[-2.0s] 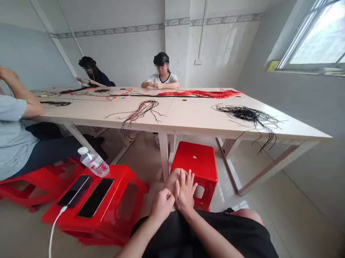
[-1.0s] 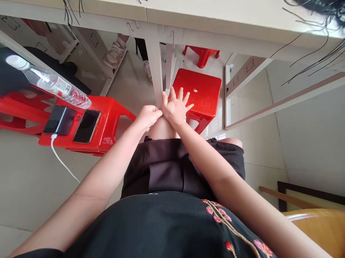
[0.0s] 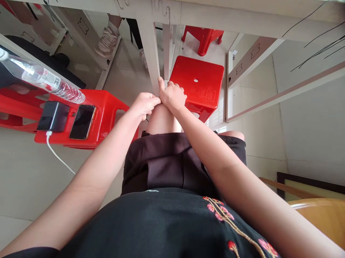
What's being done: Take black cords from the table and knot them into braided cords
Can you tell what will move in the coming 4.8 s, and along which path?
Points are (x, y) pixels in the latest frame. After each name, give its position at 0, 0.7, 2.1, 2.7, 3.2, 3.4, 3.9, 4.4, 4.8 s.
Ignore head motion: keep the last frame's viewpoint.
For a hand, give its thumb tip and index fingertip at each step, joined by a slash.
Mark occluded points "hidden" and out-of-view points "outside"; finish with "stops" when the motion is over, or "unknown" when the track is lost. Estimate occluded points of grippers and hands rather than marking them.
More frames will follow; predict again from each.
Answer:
thin black cord: hidden (158, 105) (157, 106) (157, 106) (158, 108) (157, 108) (159, 108) (159, 107) (163, 97)
left hand: (161, 104)/(155, 103) (153, 106)/(152, 106) (152, 108)/(151, 108) (149, 104)/(150, 102) (151, 107)/(151, 103) (150, 105)/(152, 103) (157, 111)/(154, 110) (163, 110)/(162, 106) (161, 107)/(161, 114)
right hand: (159, 77)/(166, 87) (159, 78)/(166, 88) (160, 80)/(165, 91) (160, 80)/(165, 91) stops

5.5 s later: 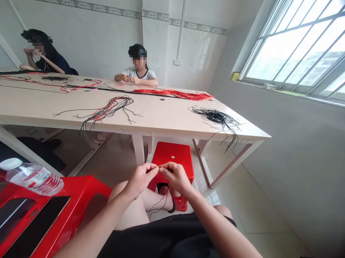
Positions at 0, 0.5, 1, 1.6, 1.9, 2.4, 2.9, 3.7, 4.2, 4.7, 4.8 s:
thin black cord: (159, 168) (168, 123) (164, 111) (164, 111) (164, 111) (164, 111) (164, 111) (145, 189) (143, 201) (149, 195) (150, 197)
left hand: (160, 167)/(159, 172) (162, 121)/(161, 122) (158, 112)/(159, 108) (157, 112)/(158, 107) (157, 113)/(158, 107) (157, 113)/(158, 107) (158, 113)/(158, 108) (146, 200)/(148, 177) (147, 188)/(150, 184) (151, 193)/(145, 181) (151, 193)/(145, 182)
right hand: (159, 169)/(159, 171) (176, 123)/(175, 127) (171, 111)/(170, 113) (171, 111)/(170, 113) (170, 112)/(170, 113) (170, 111)/(170, 113) (171, 110)/(169, 112) (151, 183)/(150, 192) (152, 186)/(151, 196) (152, 195)/(148, 192) (151, 200)/(148, 195)

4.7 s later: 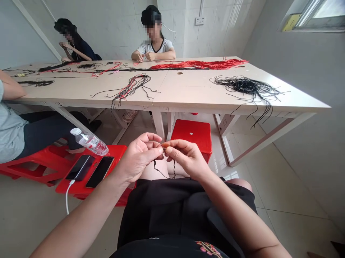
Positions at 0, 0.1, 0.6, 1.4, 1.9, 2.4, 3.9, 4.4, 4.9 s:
thin black cord: (164, 150) (164, 152) (167, 153) (171, 152) (173, 149) (169, 156) (157, 156) (171, 162) (176, 155)
left hand: (165, 149)/(160, 141) (165, 149)/(160, 142) (168, 154)/(164, 148) (172, 155)/(169, 153) (172, 151)/(170, 151) (171, 150)/(170, 151) (145, 152)/(144, 153) (171, 156)/(170, 156) (176, 154)/(173, 150)
right hand: (166, 150)/(162, 148) (165, 153)/(163, 150) (170, 152)/(171, 156) (173, 153)/(174, 155) (176, 157)/(182, 160) (174, 152)/(180, 158) (243, 168)/(247, 171) (174, 162)/(175, 149) (177, 156)/(179, 159)

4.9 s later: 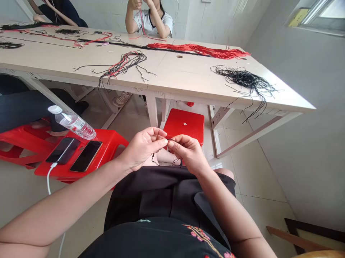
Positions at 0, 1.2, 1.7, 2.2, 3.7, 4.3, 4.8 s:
thin black cord: (168, 142) (167, 139) (113, 137) (164, 143) (158, 138) (156, 144) (160, 150)
left hand: (168, 141)/(165, 136) (167, 137)/(161, 131) unknown
right hand: (169, 143)/(170, 146) (170, 140)/(171, 144) (149, 148)/(150, 151) (198, 141)/(200, 143) (156, 162)/(154, 157) (175, 134)/(175, 128) (164, 150)/(166, 155)

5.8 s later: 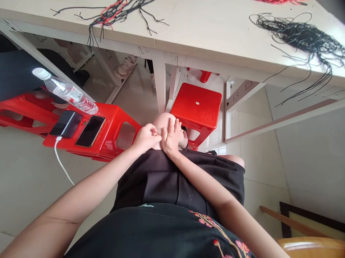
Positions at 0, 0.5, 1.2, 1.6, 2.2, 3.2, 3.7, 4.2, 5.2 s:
thin black cord: (161, 138) (159, 129) (160, 122) (162, 123) (161, 123) (166, 122) (170, 122) (176, 127) (182, 129)
left hand: (160, 139)/(156, 134) (158, 130)/(154, 124) (158, 125)/(153, 118) (160, 125)/(157, 121) (158, 125)/(157, 122) (162, 125)/(163, 128) (165, 121)/(163, 122) unknown
right hand: (169, 125)/(175, 116) (163, 115)/(170, 107) (165, 101)/(172, 98) (166, 102)/(173, 99) (168, 103)/(172, 101) (168, 104)/(171, 102) (170, 122)/(173, 113) (180, 125)/(179, 130) (187, 127)/(185, 134)

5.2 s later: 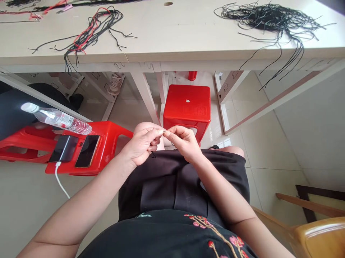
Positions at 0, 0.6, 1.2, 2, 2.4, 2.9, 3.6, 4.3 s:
thin black cord: (163, 134) (168, 134) (169, 135) (179, 135) (174, 134) (172, 132) (178, 87) (160, 16)
left hand: (164, 132)/(162, 135) (170, 132)/(169, 135) (171, 130)/(168, 134) (181, 131)/(179, 135) (177, 132)/(173, 135) (171, 122)/(176, 129) (167, 90)/(166, 95) (153, 21)/(150, 24)
right hand: (164, 132)/(167, 139) (169, 135)/(168, 132) (171, 136)/(173, 138) (179, 126)/(177, 128) (178, 130)/(178, 131) (175, 128)/(178, 136) (192, 81)/(196, 89) (176, 17)/(180, 9)

